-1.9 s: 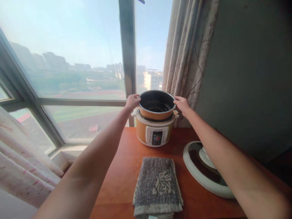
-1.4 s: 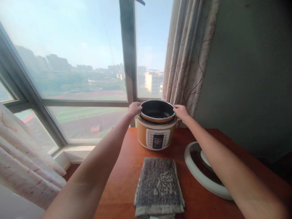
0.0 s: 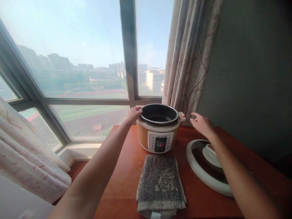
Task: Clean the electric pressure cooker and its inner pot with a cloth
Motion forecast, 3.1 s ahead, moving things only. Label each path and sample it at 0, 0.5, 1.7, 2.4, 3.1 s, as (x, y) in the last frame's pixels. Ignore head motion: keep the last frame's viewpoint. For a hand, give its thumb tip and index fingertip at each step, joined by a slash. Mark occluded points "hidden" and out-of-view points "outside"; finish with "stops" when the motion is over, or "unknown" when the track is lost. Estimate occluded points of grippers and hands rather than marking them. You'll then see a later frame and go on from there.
white and brown cooker lid: (215, 167) (216, 167) (167, 112) (156, 114) (156, 113)
gold and white pressure cooker body: (158, 135) (157, 135) (151, 136) (149, 137) (153, 136)
left hand: (142, 112)/(145, 109) (138, 110)/(142, 111) (135, 112)/(138, 110) (134, 111)/(138, 112) (134, 110)/(138, 111)
right hand: (191, 119)/(191, 114) (207, 151)/(211, 146) (165, 97)/(170, 97) (152, 101)/(159, 101) (150, 101)/(158, 99)

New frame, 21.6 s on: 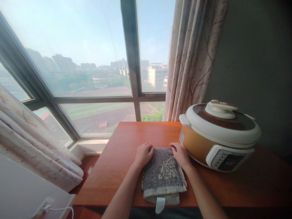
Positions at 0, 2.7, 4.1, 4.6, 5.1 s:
white and brown cooker lid: (222, 122) (182, 110) (132, 109) (124, 110) (124, 109)
gold and white pressure cooker body: (216, 148) (180, 131) (135, 131) (126, 133) (126, 133)
left hand: (153, 148)/(154, 151) (156, 109)/(155, 113) unknown
right hand: (173, 147)/(168, 146) (208, 115)/(207, 117) (158, 113)/(155, 115) (151, 115)/(145, 116) (155, 121)/(152, 123)

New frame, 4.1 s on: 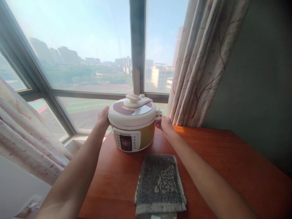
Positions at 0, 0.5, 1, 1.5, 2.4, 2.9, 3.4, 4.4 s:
white and brown cooker lid: (132, 109) (123, 110) stops
gold and white pressure cooker body: (133, 134) (124, 135) stops
right hand: (160, 116)/(156, 118) (152, 117)/(146, 118) (156, 124)/(153, 126) (164, 150)/(161, 149) (165, 153)/(161, 151) stops

